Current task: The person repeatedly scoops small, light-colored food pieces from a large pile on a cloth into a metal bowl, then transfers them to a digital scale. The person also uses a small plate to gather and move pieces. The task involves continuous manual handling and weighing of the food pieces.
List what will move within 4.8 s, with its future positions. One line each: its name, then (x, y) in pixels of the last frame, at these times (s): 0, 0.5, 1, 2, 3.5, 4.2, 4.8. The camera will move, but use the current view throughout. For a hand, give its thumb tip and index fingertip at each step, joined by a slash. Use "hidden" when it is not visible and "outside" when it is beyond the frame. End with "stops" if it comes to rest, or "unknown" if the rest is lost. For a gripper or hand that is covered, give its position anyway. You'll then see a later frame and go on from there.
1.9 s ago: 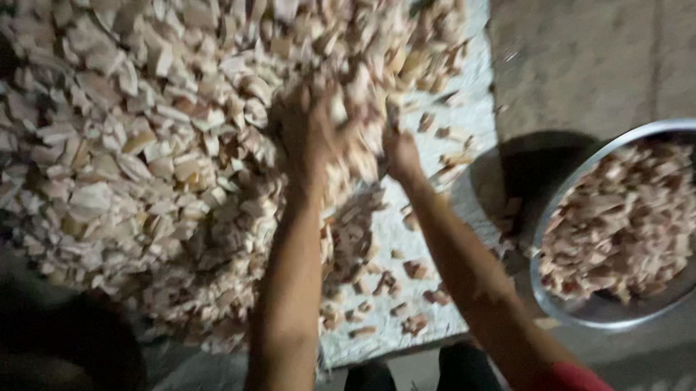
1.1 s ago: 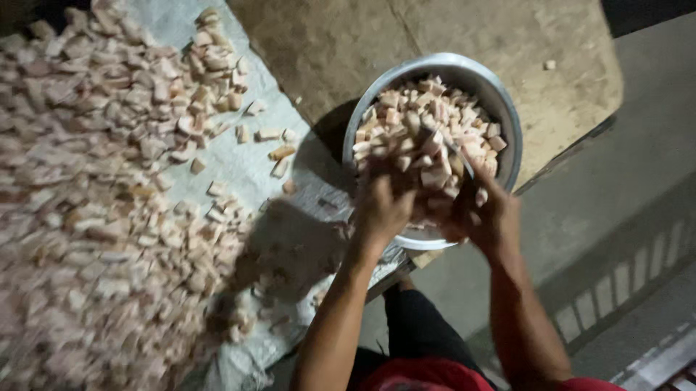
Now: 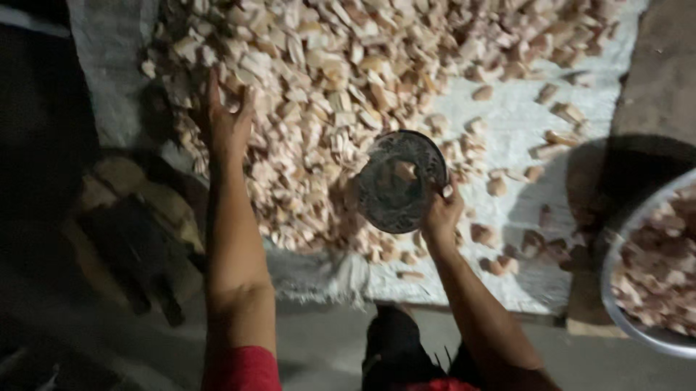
small blue patterned plate: (400, 181) (344, 153) (392, 204) outside (407, 266) (606, 368) outside
left hand: (252, 91)/(213, 70) (278, 114)/(263, 98) (393, 220)/(377, 195) outside (330, 258)/(339, 243) outside/(658, 378) (661, 344)/(641, 333)
right hand: (429, 186)/(437, 169) (359, 142)/(365, 131) (423, 226)/(423, 231) outside (428, 249)/(426, 244) outside/(644, 384) outside

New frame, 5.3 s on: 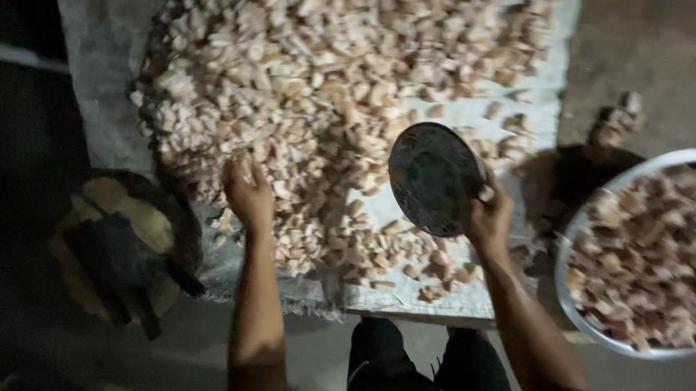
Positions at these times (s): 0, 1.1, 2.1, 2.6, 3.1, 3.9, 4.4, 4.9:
small blue patterned plate: (437, 179) (339, 212) outside outside (401, 267) (408, 241) stops
left hand: (255, 162)/(236, 155) (305, 197)/(289, 181) (612, 361)/(655, 342) (628, 362)/(664, 357) (406, 281)/(400, 261) (614, 318)/(624, 291) (650, 365)/(668, 339) outside
right hand: (476, 199)/(476, 165) (361, 223)/(367, 208) outside outside (581, 384)/(591, 372) outside outside outside

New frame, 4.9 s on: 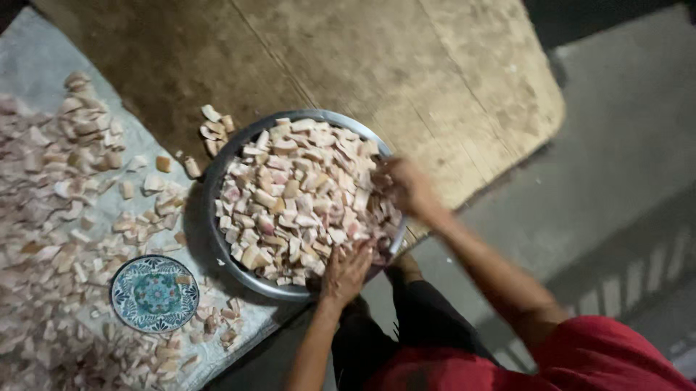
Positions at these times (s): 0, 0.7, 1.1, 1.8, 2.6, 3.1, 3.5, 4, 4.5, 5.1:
left hand: (363, 273)/(371, 253) (293, 336)/(289, 330) outside outside (405, 352)/(399, 346) (392, 368)/(383, 360) (288, 385)/(282, 379) (265, 326)/(258, 320) (211, 295)/(202, 292) (263, 308)/(258, 304)
right hand: (388, 192)/(385, 181) (396, 361)/(392, 350) outside outside/(691, 367) outside (675, 342)/(644, 325) (474, 317)/(468, 303) (359, 299)/(348, 297) (364, 303)/(348, 297) (337, 291)/(321, 277)

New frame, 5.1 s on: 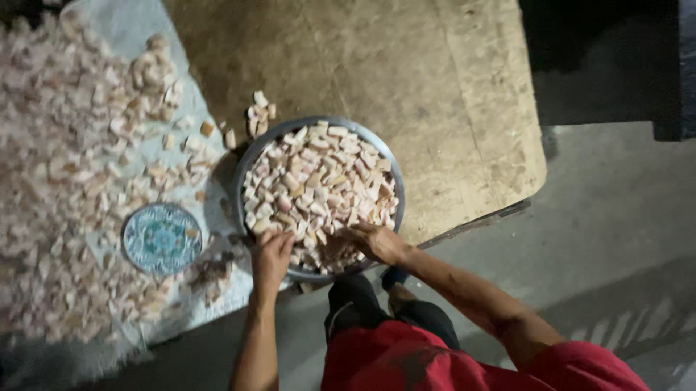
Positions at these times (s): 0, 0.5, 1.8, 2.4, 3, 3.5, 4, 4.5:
large metal bowl: (319, 199) (319, 199) (397, 246) (569, 252) outside outside outside outside
left hand: (291, 238)/(287, 233) (259, 222)/(253, 216) (316, 207)/(317, 213) (552, 205)/(536, 208) outside/(665, 83) outside outside outside
right hand: (358, 243)/(347, 228) (348, 186)/(356, 154) (508, 238)/(494, 246) outside/(689, 270) outside outside outside outside

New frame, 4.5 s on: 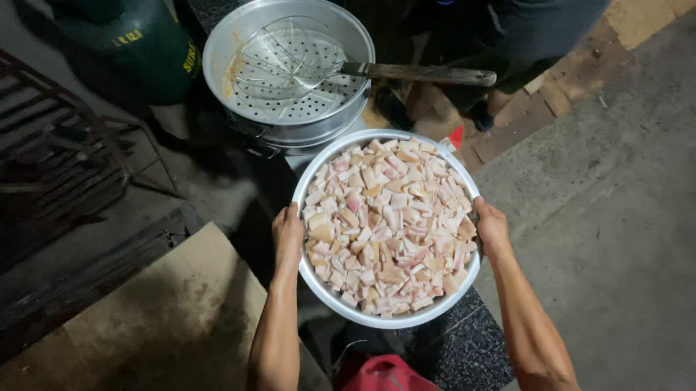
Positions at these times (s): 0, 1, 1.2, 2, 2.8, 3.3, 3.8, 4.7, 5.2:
large metal bowl: (387, 228) (355, 210) stops
left hand: (291, 208)/(301, 217) outside outside outside outside outside outside outside outside
right hand: (477, 206)/(468, 211) (526, 310)/(504, 317) outside outside outside outside outside outside outside

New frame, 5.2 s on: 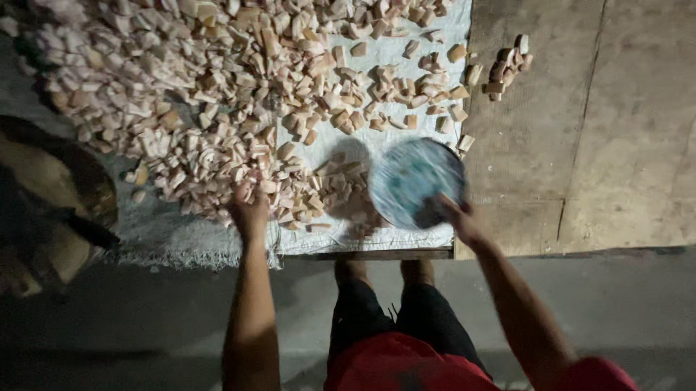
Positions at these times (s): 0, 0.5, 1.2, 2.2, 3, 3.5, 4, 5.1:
small blue patterned plate: (418, 184) (359, 210) (366, 186) (605, 243) outside outside outside outside
plateful of pale food pieces: hidden (333, 193) (362, 181) outside outside outside outside hidden
left hand: (259, 191)/(249, 187) (242, 170)/(234, 168) (303, 159)/(305, 151) outside outside outside outside outside
right hand: (444, 196)/(438, 198) (385, 204)/(380, 205) (400, 189)/(394, 190) outside outside outside outside outside

